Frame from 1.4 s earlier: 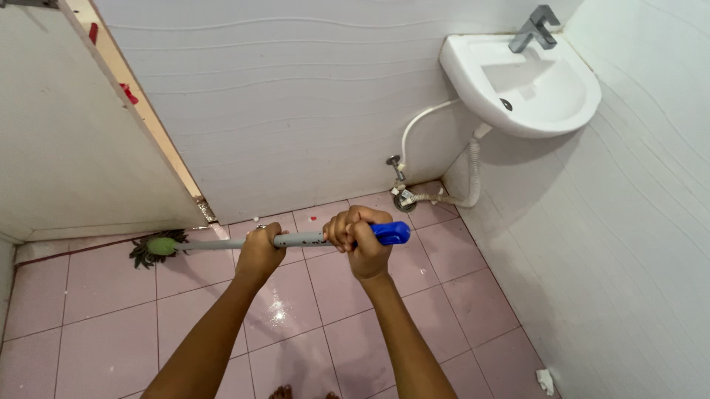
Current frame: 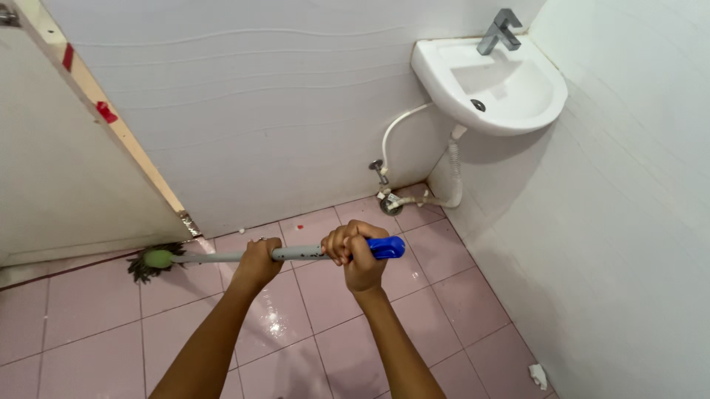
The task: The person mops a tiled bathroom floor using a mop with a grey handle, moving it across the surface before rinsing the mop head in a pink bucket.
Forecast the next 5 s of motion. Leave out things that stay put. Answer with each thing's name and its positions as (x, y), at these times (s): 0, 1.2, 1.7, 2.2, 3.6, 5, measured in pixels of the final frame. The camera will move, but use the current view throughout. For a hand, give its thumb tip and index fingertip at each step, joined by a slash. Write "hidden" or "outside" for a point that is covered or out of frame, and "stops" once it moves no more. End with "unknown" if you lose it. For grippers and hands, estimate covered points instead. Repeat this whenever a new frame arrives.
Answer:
grey-handled mop with green head and blue grip: (277, 254) (261, 259) (225, 261) (209, 277) (284, 291) (329, 272)
left hand: (283, 251)/(279, 254) (270, 248)/(260, 257) (242, 250)/(229, 260) (229, 272)/(221, 268) (297, 278)/(287, 285) (331, 259)/(324, 264)
right hand: (350, 236)/(354, 250) (323, 247)/(327, 259) (270, 252)/(276, 265) (248, 276)/(260, 294) (367, 290)/(377, 306) (415, 267)/(420, 283)

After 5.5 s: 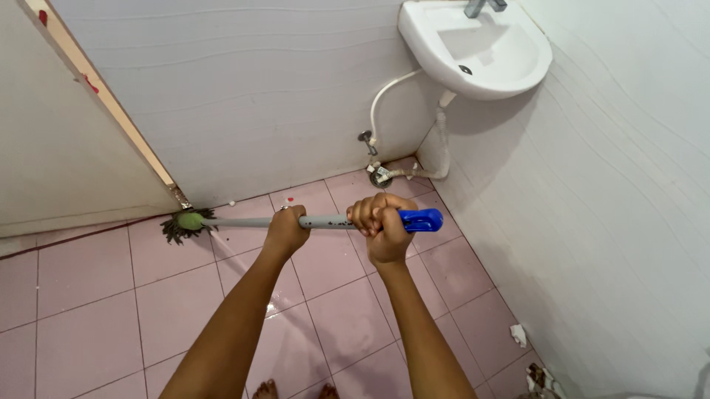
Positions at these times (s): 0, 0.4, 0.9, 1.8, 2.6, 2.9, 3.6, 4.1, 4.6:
grey-handled mop with green head and blue grip: (306, 222) (317, 226) (300, 239) (335, 238) (321, 237) (315, 248) (362, 240) (379, 228) (328, 233)
left hand: (305, 221)/(301, 221) (318, 223)/(312, 225) (301, 237)/(297, 235) (331, 236)/(326, 238) (313, 239)/(309, 242) (308, 253)/(303, 255) (359, 242)/(351, 244) (372, 228)/(366, 232) (322, 232)/(318, 233)
right hand: (378, 208)/(382, 225) (395, 207)/(398, 225) (369, 237)/(371, 249) (422, 231)/(424, 249) (408, 221)/(411, 234) (404, 211)/(409, 228) (481, 197)/(483, 219) (485, 207)/(489, 228) (401, 232)/(400, 244)

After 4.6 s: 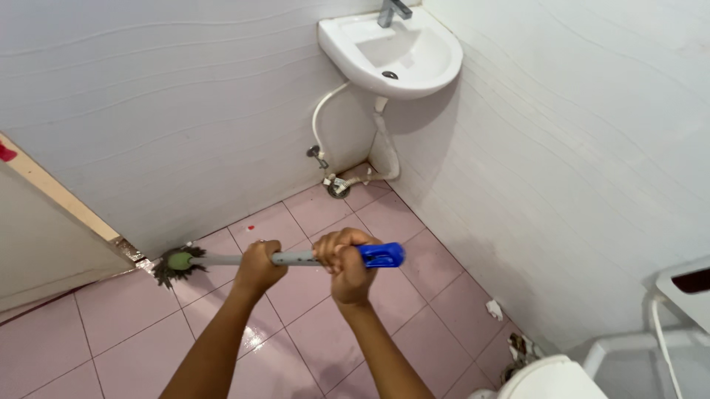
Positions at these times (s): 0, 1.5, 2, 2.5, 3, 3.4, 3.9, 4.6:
grey-handled mop with green head and blue grip: (280, 258) (202, 288) (149, 303) (167, 340) (222, 362) (209, 339) (218, 365) (207, 348)
left hand: (279, 256)/(276, 258) (230, 275)/(223, 278) (199, 289)/(189, 292) (225, 320)/(213, 322) (262, 343)/(251, 344) (242, 320)/(234, 324) (257, 344)/(243, 348) (241, 332)/(233, 333)
right hand: (342, 245)/(342, 256) (239, 296)/(239, 318) (160, 309)/(161, 336) (188, 386)/outside outside (243, 391)/outside outside outside

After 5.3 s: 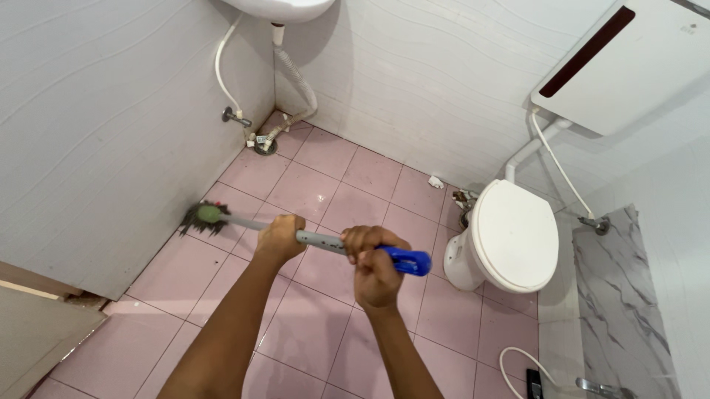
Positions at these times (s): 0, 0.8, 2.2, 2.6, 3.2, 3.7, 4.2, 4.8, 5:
grey-handled mop with green head and blue grip: (303, 237) (301, 247) (312, 242) (280, 252) (267, 242) (279, 254) (270, 266) (314, 243) (319, 246)
left hand: (298, 235)/(301, 238) (298, 245)/(297, 248) (307, 240)/(307, 245) (280, 248)/(282, 244) (274, 239)/(270, 239) (285, 252)/(279, 252) (275, 261)/(271, 258) (308, 245)/(304, 247) (315, 248)/(309, 253)
right hand: (367, 253)/(371, 260) (373, 257)/(382, 263) (402, 227)/(407, 239) (347, 264)/(349, 269) (319, 250)/(326, 258) (337, 264)/(344, 266) (329, 280)/(335, 289) (398, 237)/(402, 245) (411, 228)/(417, 239)

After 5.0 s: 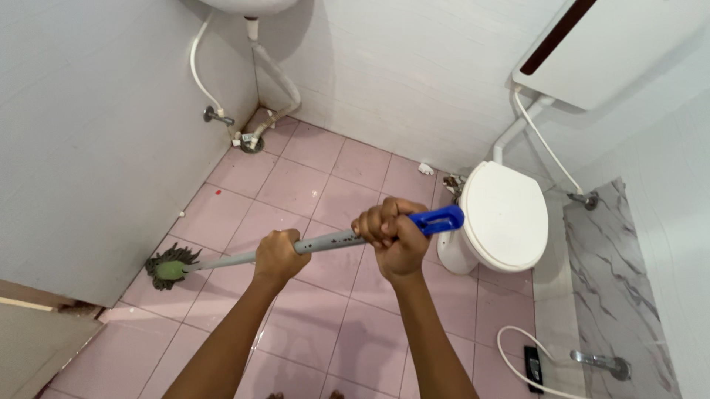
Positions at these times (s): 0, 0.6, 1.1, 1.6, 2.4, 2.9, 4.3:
grey-handled mop with green head and blue grip: (302, 246) (384, 249) (368, 264) (330, 267) (303, 304) (327, 343) (254, 343)
left hand: (300, 247)/(295, 252) (382, 245)/(375, 248) (358, 261)/(355, 262) (332, 259)/(323, 262) (314, 285)/(306, 286) (337, 323)/(329, 324) (279, 323)/(270, 323)
right hand: (390, 222)/(397, 232) (520, 233)/(526, 246) (463, 282)/(467, 292) (421, 281)/(426, 295) (373, 343)/(378, 360) outside outside

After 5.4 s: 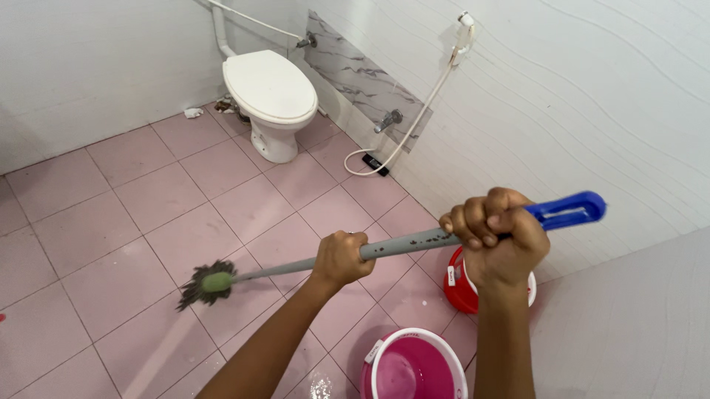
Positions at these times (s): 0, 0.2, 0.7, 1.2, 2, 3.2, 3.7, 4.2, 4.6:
grey-handled mop with green head and blue grip: (367, 252) (354, 254) (286, 264) (378, 272) (341, 251) (400, 262) (388, 262) (315, 256) (362, 247)
left hand: (367, 249)/(358, 256) (357, 251)/(351, 253) (285, 264)/(285, 262) (375, 271)/(369, 273) (332, 254)/(328, 253) (389, 265)/(382, 269) (381, 264)/(371, 267) (302, 263)/(303, 263) (350, 253)/(350, 255)
right hand: (497, 218)/(504, 233) (475, 241)/(481, 251) (371, 272)/(379, 279) (507, 267)/(513, 278) (432, 245)/(436, 254) (519, 241)/(522, 251) (514, 237)/(511, 249) (401, 247)/(406, 256) (464, 236)/(466, 245)

